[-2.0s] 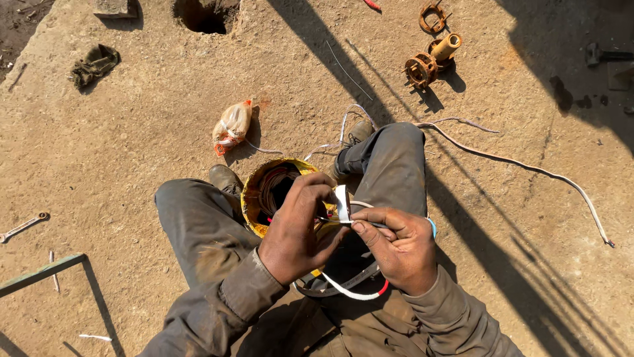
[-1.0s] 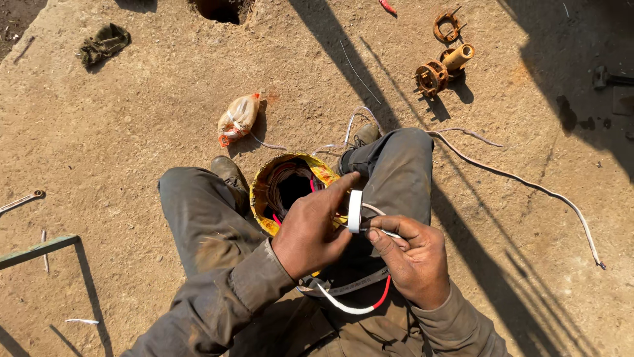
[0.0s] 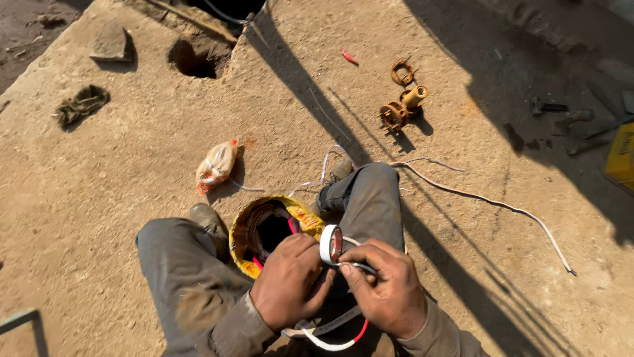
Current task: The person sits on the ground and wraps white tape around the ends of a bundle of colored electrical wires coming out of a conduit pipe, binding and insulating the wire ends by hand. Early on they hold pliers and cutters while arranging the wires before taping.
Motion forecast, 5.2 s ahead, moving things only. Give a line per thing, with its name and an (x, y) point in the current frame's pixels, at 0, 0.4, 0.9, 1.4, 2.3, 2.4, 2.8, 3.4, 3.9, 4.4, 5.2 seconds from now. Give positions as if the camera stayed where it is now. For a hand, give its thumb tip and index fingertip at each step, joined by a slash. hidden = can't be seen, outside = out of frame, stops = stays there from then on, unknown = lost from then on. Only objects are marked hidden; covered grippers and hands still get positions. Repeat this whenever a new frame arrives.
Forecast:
white tape roll: (331, 245) (332, 242) (334, 239) (321, 243) (345, 246) (326, 299) (339, 251) (340, 247) (348, 251) (339, 304) (333, 278)
bundle of colored electrical wires: (353, 266) (347, 264) (341, 262) (340, 264) (337, 269) (342, 279) (355, 274) (361, 270) (362, 273) (351, 277) (352, 276)

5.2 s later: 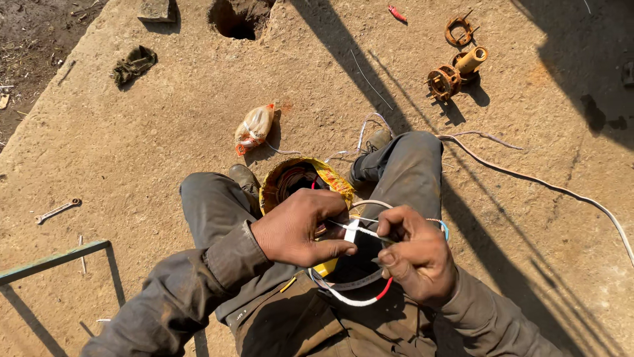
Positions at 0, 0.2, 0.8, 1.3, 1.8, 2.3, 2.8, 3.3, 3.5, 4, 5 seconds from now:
white tape roll: (351, 234) (345, 208) (356, 203) (353, 234) (370, 225) (375, 188) (375, 192) (373, 207) (385, 202) (373, 199) (360, 249)
bundle of colored electrical wires: (369, 233) (361, 230) (369, 227) (373, 228) (384, 216) (368, 219) (380, 220) (385, 227) (380, 227) (383, 231) (383, 237)
left hand: (346, 253)/(331, 228) (345, 241)/(355, 216) (345, 236)/(353, 218) (350, 244)/(338, 217) (355, 207)/(357, 201) (363, 230)/(354, 207) (360, 232)/(361, 208) (357, 242)/(359, 218) (350, 244)/(366, 215) (356, 240)/(353, 217) (366, 254)/(348, 232)
right hand: (382, 266)/(377, 262) (366, 231)/(359, 212) (376, 235)/(369, 219) (381, 257)/(370, 247) (373, 241)/(368, 230) (375, 215)/(372, 204) (381, 219)/(379, 197) (394, 251)/(384, 240) (375, 229)/(375, 218) (379, 237)/(379, 224) (380, 277)/(376, 268)

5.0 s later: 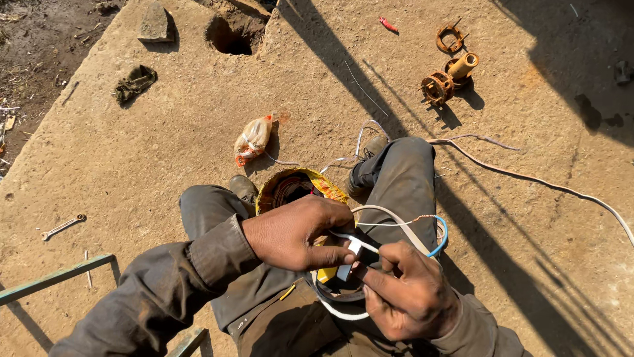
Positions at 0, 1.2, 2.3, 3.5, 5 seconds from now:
white tape roll: (349, 260) (372, 225) (387, 233) (413, 243) (397, 289)
bundle of colored electrical wires: (371, 247) (380, 256) (387, 260) (394, 263) (413, 274)
left hand: (353, 265)/(337, 244) (359, 257)/(361, 241) (370, 266)/(368, 239) (382, 277)/(383, 255) (371, 304)/(407, 257)
right hand: (369, 287)/(365, 277) (385, 271)/(381, 256) (384, 263)/(391, 238) (398, 270)/(400, 249) (401, 277)/(405, 258)

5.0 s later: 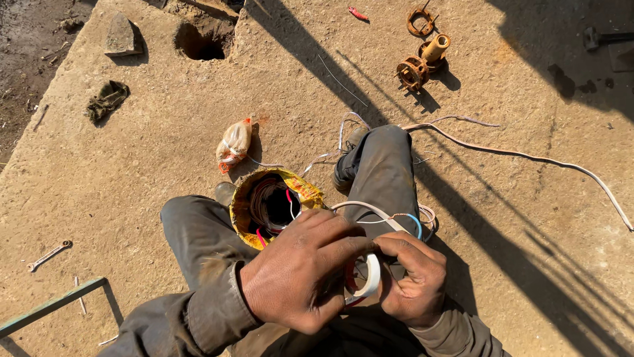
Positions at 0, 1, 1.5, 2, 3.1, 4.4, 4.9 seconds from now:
white tape roll: (363, 278) (322, 253) (309, 287) (310, 273) (314, 271) (313, 272) (316, 282)
bundle of colored electrical wires: (378, 260) (336, 256) (319, 267) (320, 266) (322, 269) (323, 272) (323, 277)
left hand: (339, 296)/(369, 244) (333, 277)/(312, 269) (322, 293)/(314, 270) (322, 293)/(312, 271) (326, 294)/(316, 274) (327, 295)/(318, 275) (323, 297)/(327, 283)
right hand: (369, 265)/(371, 245) (347, 261)/(348, 246) (331, 275)/(320, 257) (329, 276)/(322, 258) (329, 282)/(323, 264) (329, 283)/(323, 265) (336, 286)/(326, 274)

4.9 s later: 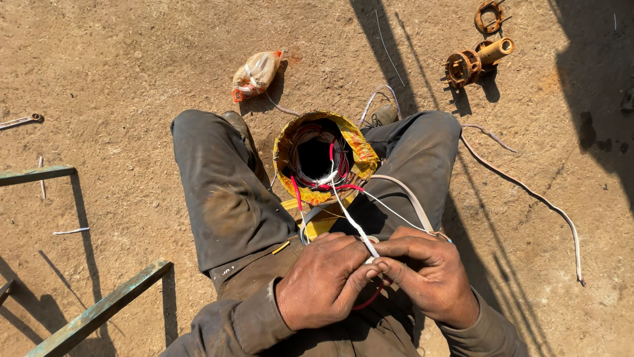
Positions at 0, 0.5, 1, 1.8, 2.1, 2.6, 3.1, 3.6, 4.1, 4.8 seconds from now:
white tape roll: (367, 254) (361, 254) (328, 235) (368, 225) (359, 222) (334, 229) (361, 177) (389, 236) (353, 136) (307, 219)
bundle of colored electrical wires: (371, 250) (372, 246) (378, 242) (390, 250) (406, 243) (408, 224) (384, 228) (396, 257) (407, 237) (382, 256)
left hand: (374, 272)/(377, 258) (374, 275)/(376, 256) (350, 246)/(329, 245) (369, 250)/(384, 234) (363, 249)/(373, 232) (354, 261)/(339, 233) (359, 215)/(373, 180) (364, 244)/(385, 231) (369, 178)/(375, 148) (331, 240)/(336, 221)
right hand: (380, 263)/(371, 248) (378, 264)/(367, 255) (385, 249)/(382, 238) (399, 255)/(386, 261) (435, 267)/(444, 260) (442, 215)/(423, 199) (402, 223)/(384, 239) (405, 257)/(406, 259) (408, 230)/(410, 205) (375, 238)/(368, 243)

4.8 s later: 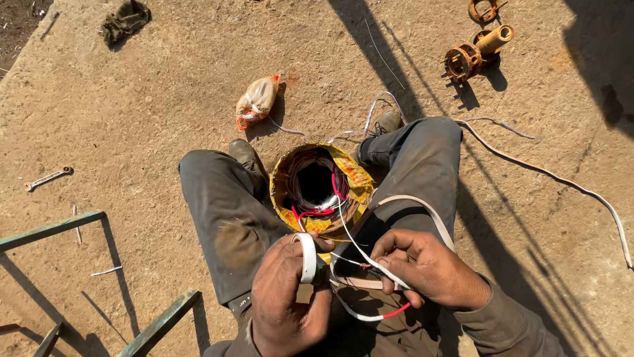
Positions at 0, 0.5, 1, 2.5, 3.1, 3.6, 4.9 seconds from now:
white tape roll: (305, 258) (345, 279) (343, 264) (345, 260) (368, 315) (375, 314) (387, 261)
bundle of colored electrical wires: (392, 278) (398, 273) (390, 264) (394, 255) (372, 280) (375, 278) (404, 280)
left hand: (332, 275)/(331, 258) (346, 305)/(357, 274) (357, 274)/(350, 259) (353, 299)/(358, 269) (348, 332)/(350, 314) (366, 321)/(355, 306) (378, 293)/(391, 270)
right hand: (383, 261)/(377, 265) (389, 262)/(386, 254) (376, 285)/(387, 258) (391, 264)/(385, 238) (385, 314)/(368, 291) (386, 309)/(370, 290) (402, 287)/(402, 267)

